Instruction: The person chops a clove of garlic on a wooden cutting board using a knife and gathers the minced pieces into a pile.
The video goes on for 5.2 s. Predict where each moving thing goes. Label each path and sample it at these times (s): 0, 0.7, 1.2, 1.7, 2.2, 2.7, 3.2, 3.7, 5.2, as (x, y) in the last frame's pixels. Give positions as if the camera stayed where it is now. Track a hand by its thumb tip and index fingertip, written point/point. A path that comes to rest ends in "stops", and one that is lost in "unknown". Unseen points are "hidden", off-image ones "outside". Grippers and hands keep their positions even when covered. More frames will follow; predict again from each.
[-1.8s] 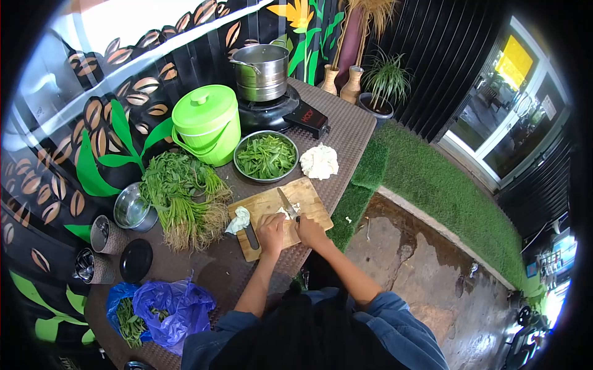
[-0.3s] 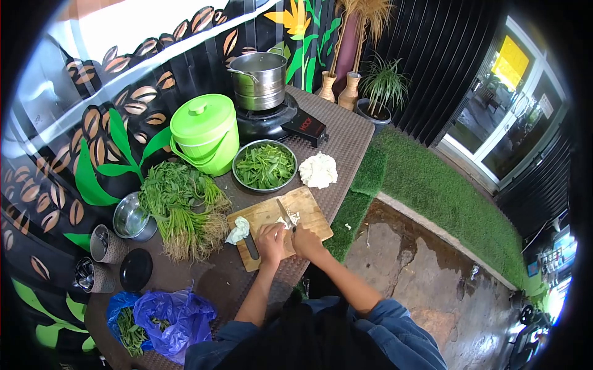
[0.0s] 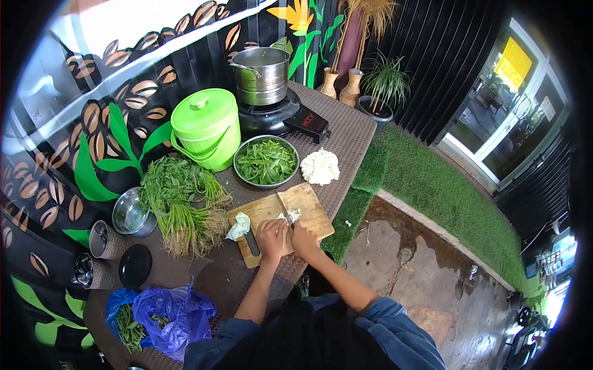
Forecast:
right hand: (290, 229)/(299, 225) (293, 228)/(302, 224) (291, 227)/(301, 224) (294, 224)/(303, 220) (297, 229)/(305, 226) (295, 232)/(303, 228) (293, 239)/(302, 235) (288, 241)/(298, 237) (285, 235)/(294, 232)

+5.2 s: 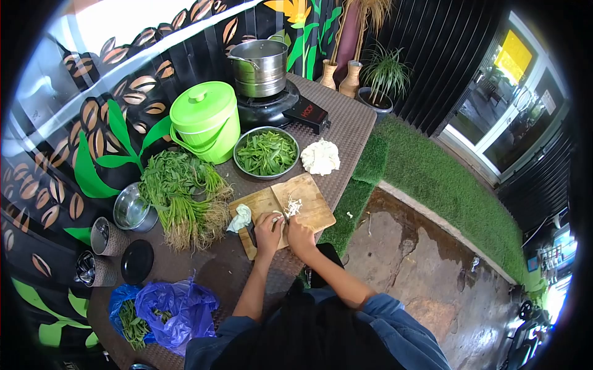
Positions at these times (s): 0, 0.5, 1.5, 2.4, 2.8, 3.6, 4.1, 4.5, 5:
right hand: (286, 225)/(295, 223) (288, 230)/(296, 227) (298, 222)/(306, 217) (296, 228)/(304, 224) (294, 225)/(301, 222) (293, 224)/(302, 220) (289, 227)/(298, 221) (290, 226)/(298, 221) (295, 216)/(303, 210)

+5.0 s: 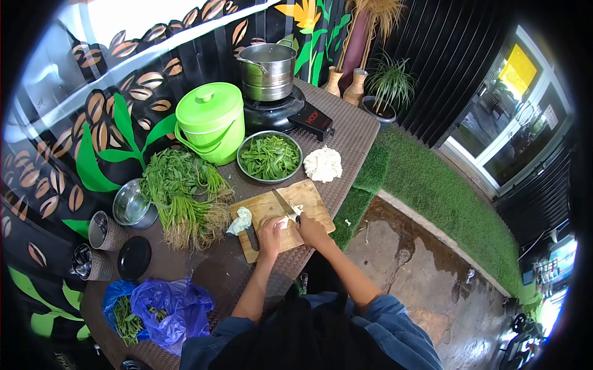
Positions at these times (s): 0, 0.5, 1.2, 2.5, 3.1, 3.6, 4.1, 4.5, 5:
right hand: (296, 222)/(303, 216) (295, 223)/(303, 219) (289, 231)/(299, 225) (288, 233)/(296, 230) (285, 230)/(295, 230) (291, 236)/(298, 232) (298, 228)/(306, 225) (295, 234)/(302, 230) (294, 233)/(303, 230)

